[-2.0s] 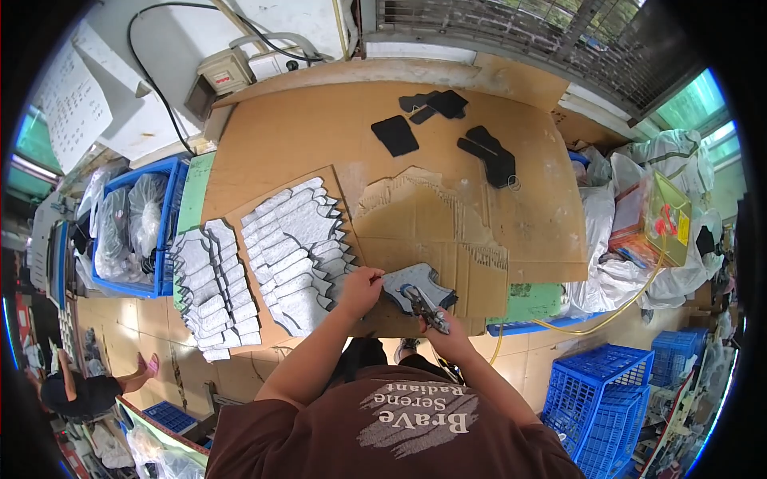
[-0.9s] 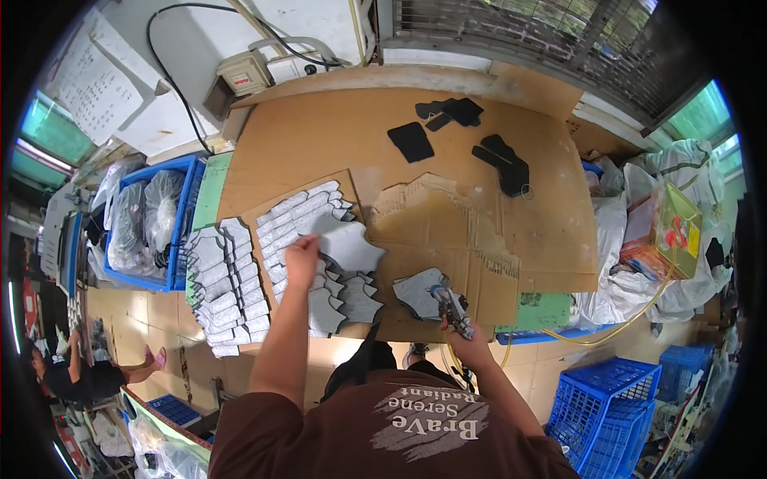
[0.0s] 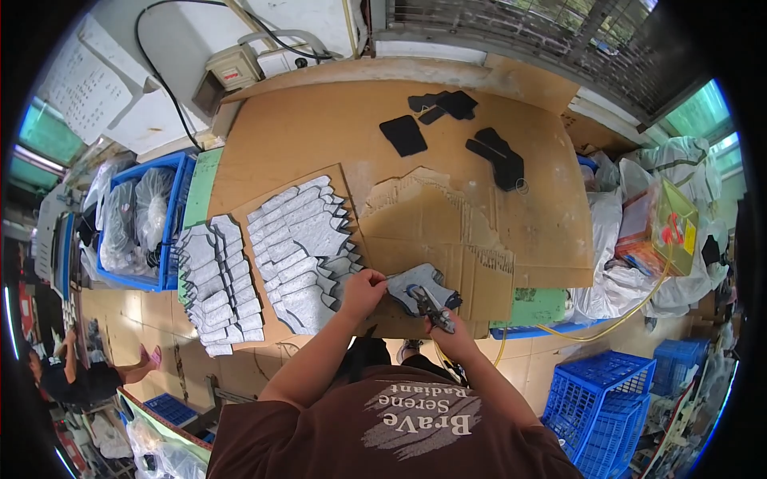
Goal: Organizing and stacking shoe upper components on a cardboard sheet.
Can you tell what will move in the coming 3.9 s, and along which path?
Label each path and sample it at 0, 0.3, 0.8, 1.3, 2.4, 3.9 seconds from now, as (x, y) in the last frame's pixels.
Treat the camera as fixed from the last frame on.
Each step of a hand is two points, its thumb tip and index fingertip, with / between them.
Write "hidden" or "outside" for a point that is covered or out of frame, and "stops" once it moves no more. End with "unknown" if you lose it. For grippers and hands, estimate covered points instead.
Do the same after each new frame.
metal spray gun: (431, 309) (448, 301) (448, 307) (434, 311) (452, 304) (456, 302)
grey shoe upper piece: (416, 286) (415, 287) (348, 256) (319, 245) stops
grey shoe upper piece: hidden hidden (414, 287) (414, 287) (396, 280) (323, 257)
left hand: (383, 285)/(380, 282) (384, 283)/(382, 279) (316, 254)/(318, 250) (376, 280)/(375, 273) (359, 268)/(358, 267) (383, 278)/(382, 274)
right hand: (429, 327)/(427, 323) (442, 323)/(440, 317) (444, 329)/(441, 322) (432, 331)/(429, 326) (446, 328)/(443, 321) (449, 324)/(447, 317)

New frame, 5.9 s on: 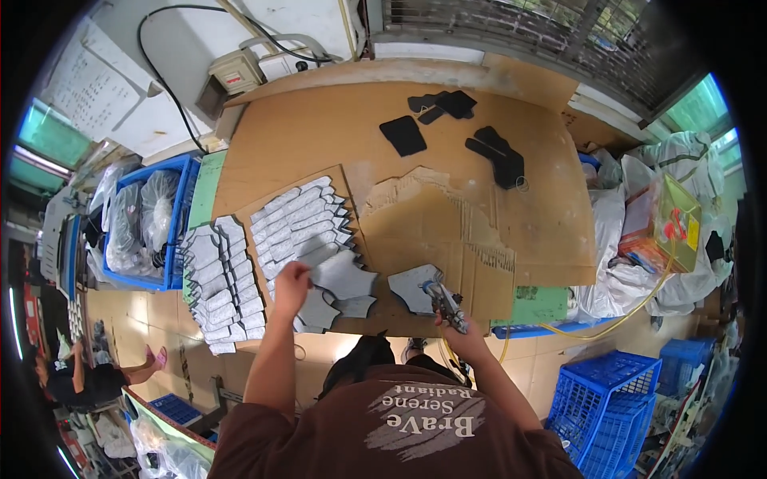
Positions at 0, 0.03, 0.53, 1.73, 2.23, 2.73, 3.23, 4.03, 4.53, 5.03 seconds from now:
grey shoe upper piece: (343, 277) (336, 277) (320, 268) (320, 268) (320, 268) (320, 268) hidden hidden hidden hidden
grey shoe upper piece: (413, 287) (413, 287) (416, 285) (336, 286) (327, 281) (327, 281) (327, 281) (327, 281) (327, 281) hidden
grey shoe upper piece: hidden hidden hidden (417, 286) (420, 285) (418, 287) (371, 300) (329, 292) stops
grey shoe upper piece: hidden hidden hidden hidden hidden hidden (417, 288) (421, 285) (417, 286) (396, 275)
left hand: (307, 275)/(307, 272) (303, 273)/(303, 271) (384, 281)/(384, 277) (312, 279)/(311, 276) (386, 282)/(388, 278) (389, 281)/(387, 279) (338, 296)/(338, 293) (391, 277)/(391, 274) (388, 276)/(390, 273) (355, 263)/(356, 260)

